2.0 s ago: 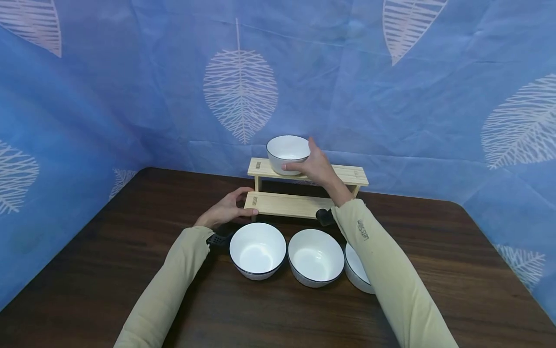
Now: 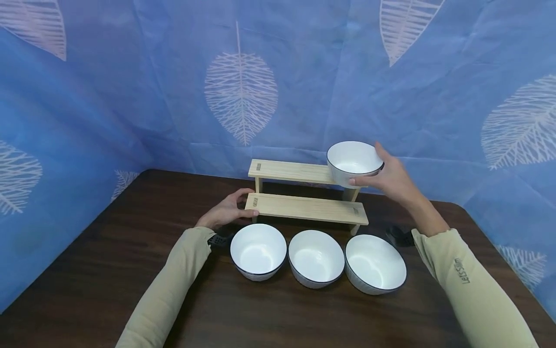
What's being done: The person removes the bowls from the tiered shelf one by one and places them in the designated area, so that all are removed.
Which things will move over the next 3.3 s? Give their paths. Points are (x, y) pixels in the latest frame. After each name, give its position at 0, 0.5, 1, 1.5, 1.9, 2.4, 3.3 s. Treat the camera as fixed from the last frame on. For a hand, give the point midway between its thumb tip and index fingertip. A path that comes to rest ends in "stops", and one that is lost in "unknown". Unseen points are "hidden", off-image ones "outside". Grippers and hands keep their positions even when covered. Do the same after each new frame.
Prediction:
white bowl with dark rim: (354, 164) (365, 172) (378, 181) (385, 188) (392, 195) (402, 204) (411, 224)
right hand: (370, 158) (379, 166) (394, 175) (402, 183) (410, 190) (420, 200) (428, 219)

